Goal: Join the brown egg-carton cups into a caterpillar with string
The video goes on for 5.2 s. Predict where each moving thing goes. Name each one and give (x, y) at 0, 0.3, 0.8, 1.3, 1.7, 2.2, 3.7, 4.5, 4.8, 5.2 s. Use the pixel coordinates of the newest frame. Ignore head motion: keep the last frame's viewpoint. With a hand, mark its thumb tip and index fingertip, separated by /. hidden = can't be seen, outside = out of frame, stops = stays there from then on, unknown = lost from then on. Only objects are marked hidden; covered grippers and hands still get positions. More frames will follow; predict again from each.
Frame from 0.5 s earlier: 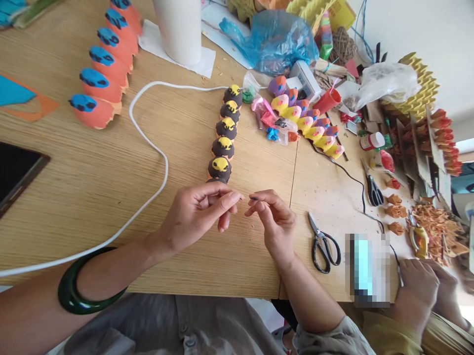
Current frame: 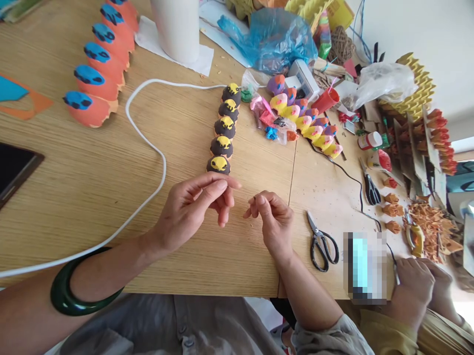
left hand: (228, 181)/(239, 189) (232, 186)/(227, 205) (232, 189)/(238, 188) (243, 204)/(252, 198) (242, 206)/(253, 204) (242, 205)/(252, 202) (242, 204)/(252, 197) (240, 206)/(252, 199) (244, 204)/(253, 193) (239, 199)/(249, 191)
right hand: (256, 195)/(250, 205) (259, 193)/(252, 203) (259, 191)/(252, 200) (256, 195)/(247, 209) (251, 197)/(245, 215) (250, 199)/(241, 215) (255, 198)/(247, 206) (247, 200)/(242, 212) (256, 195)/(246, 207) (258, 192)/(251, 202)

